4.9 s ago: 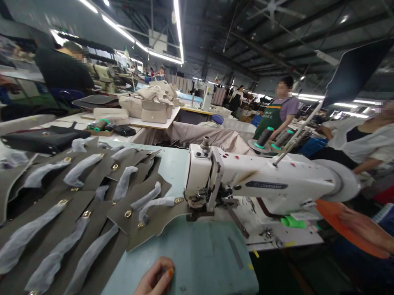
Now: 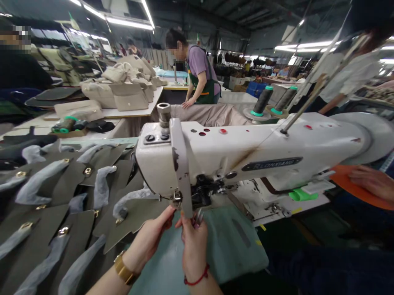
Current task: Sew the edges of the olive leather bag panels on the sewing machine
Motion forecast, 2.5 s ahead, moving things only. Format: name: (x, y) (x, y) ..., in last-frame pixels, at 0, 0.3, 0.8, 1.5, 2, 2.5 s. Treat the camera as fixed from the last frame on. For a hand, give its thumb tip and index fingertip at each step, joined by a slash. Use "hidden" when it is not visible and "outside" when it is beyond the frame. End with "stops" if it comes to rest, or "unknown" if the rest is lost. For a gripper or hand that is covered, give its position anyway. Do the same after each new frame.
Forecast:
small metal thread snips: (198, 218) (196, 217) (195, 218) (199, 236) (194, 242) (194, 242)
left hand: (174, 209)/(173, 219) (175, 208)/(172, 222) (175, 209)/(174, 222) (175, 206)/(170, 223) (177, 204)/(172, 220) (177, 203)/(182, 209)
right hand: (183, 211)/(179, 225) (179, 212)/(178, 227) (181, 211)/(180, 225) (183, 229)/(184, 246) (178, 234)/(177, 244) (178, 236)/(179, 250)

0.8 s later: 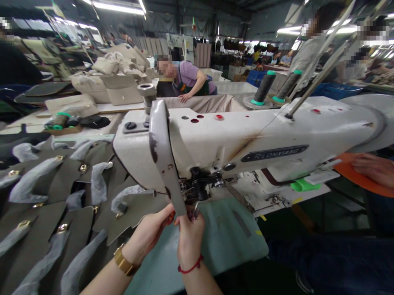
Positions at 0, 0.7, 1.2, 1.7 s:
small metal thread snips: (195, 211) (199, 229) (194, 235) (194, 234)
left hand: (174, 203)/(174, 216) (174, 199)/(169, 217) (175, 197)/(171, 214) (175, 197)/(181, 203)
right hand: (179, 204)/(180, 218) (183, 223)/(185, 238) (178, 228)/(178, 237) (178, 229)/(179, 242)

